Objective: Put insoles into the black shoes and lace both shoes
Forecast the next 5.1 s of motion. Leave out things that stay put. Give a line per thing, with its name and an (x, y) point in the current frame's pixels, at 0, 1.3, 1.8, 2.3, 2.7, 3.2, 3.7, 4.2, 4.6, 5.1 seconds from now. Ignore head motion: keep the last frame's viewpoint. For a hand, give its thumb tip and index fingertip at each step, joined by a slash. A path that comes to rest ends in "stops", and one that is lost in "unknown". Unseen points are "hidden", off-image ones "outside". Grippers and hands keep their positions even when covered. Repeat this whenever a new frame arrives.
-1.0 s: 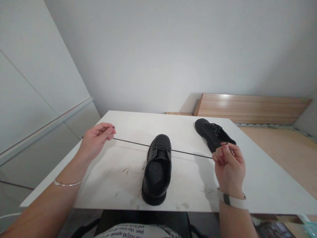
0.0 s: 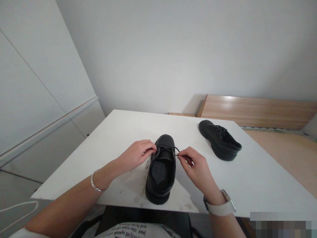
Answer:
black leather shoe: (161, 169) (154, 168) (156, 171) stops
black shoelace: (165, 149) (156, 149) (159, 150) (160, 143) (161, 142) (160, 151) stops
left hand: (155, 150)/(157, 154) (147, 155)/(150, 155) (128, 119)/(126, 118) (162, 133)/(158, 131) (160, 135)/(158, 133) (145, 136)/(144, 138) (144, 149)/(147, 151) (148, 153)/(153, 157) (153, 162)/(155, 155) (149, 155)/(154, 160)
right hand: (179, 157)/(178, 159) (165, 155)/(161, 155) (198, 127)/(196, 129) (161, 133)/(158, 135) (162, 137)/(159, 134) (181, 138)/(181, 140) (175, 155)/(174, 157) (172, 157)/(167, 158) (165, 161)/(162, 152) (167, 157)/(162, 160)

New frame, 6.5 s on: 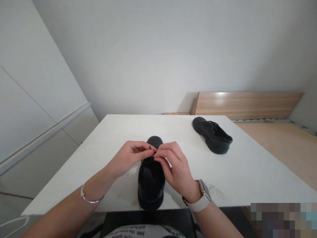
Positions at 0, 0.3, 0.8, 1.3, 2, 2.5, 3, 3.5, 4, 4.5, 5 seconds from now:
black shoelace: (153, 151) (156, 152) (156, 153) (155, 154) (154, 153) (159, 155) (155, 154) (157, 157) (157, 152) (155, 152) (153, 153)
left hand: (155, 153)/(156, 154) (151, 158)/(158, 159) (148, 158)/(150, 160) (155, 152)/(150, 153) (155, 154)/(154, 153) (158, 156)/(158, 153) (156, 154)/(157, 158) (155, 160)/(158, 160) (158, 157)/(159, 162) (155, 159)/(158, 159) (152, 160)/(156, 159)
right hand: (158, 158)/(154, 160) (161, 149)/(155, 148) (163, 147)/(161, 150) (158, 152)/(160, 154) (157, 149)/(159, 148) (166, 155)/(169, 156) (160, 158)/(156, 156) (162, 165)/(159, 168) (160, 153)/(155, 153) (157, 154)/(154, 154) (155, 154)/(154, 155)

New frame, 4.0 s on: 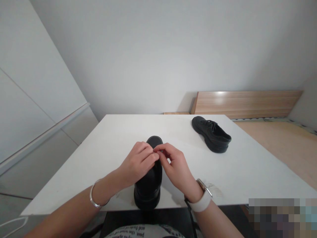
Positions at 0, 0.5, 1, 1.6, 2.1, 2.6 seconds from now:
black leather shoe: (150, 173) (150, 173) (150, 173) (150, 173) (149, 166) (191, 136)
black shoelace: (155, 151) (153, 151) (151, 152) (151, 155) (151, 146) (151, 146)
left hand: (156, 156)/(157, 161) (153, 158)/(156, 158) (150, 159)/(154, 158) (146, 163)/(149, 161) (142, 149)/(152, 142) (183, 127)/(187, 122)
right hand: (158, 152)/(153, 152) (155, 153)/(153, 154) (154, 154)/(152, 155) (156, 153)/(155, 153) (189, 166)/(187, 167) (189, 168)/(185, 168)

